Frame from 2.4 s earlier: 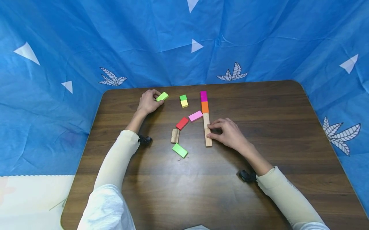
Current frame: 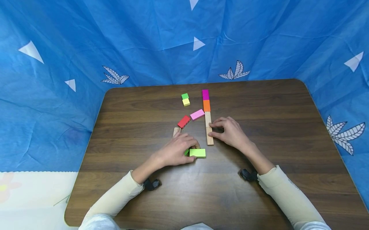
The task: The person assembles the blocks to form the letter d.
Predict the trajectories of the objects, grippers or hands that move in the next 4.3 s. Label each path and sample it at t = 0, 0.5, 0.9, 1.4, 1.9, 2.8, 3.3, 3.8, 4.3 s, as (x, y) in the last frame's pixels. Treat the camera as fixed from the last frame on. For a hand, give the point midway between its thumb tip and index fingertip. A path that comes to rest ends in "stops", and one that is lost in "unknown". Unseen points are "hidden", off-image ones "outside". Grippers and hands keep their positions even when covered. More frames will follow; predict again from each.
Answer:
left hand: (196, 155) (195, 158) (195, 158) (196, 158) (196, 158) (187, 107) (187, 102) (187, 101) (179, 136)

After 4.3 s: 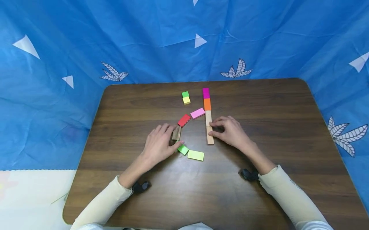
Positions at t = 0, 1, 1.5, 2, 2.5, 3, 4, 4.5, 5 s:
small yellow square block: (186, 100) (186, 100) (186, 100) (186, 100) (186, 100) (186, 100) (195, 109) (200, 118) (205, 132)
right hand: (210, 130) (210, 126) (206, 108) (189, 100) (187, 100) (187, 100) (196, 109) (201, 118) (205, 133)

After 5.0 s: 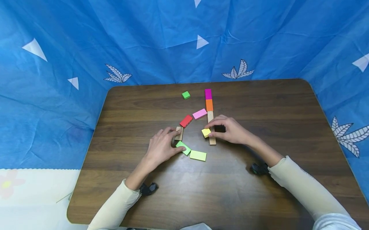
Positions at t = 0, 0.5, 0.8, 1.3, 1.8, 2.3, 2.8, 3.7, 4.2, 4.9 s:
small yellow square block: (206, 132) (211, 143) (212, 150) (212, 155) stops
right hand: (207, 133) (212, 145) (213, 152) (212, 157) (212, 157) (212, 155) (217, 138) (199, 106) (188, 94) (186, 95)

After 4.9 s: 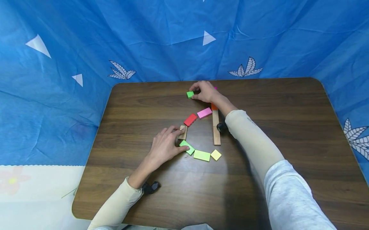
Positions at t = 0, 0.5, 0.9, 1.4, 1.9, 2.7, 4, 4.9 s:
small green square block: (190, 95) (195, 96) (198, 102) (210, 112) (220, 126) (227, 147) stops
right hand: (191, 94) (196, 95) (198, 103) (211, 113) (221, 127) (228, 150) (226, 151) (225, 152)

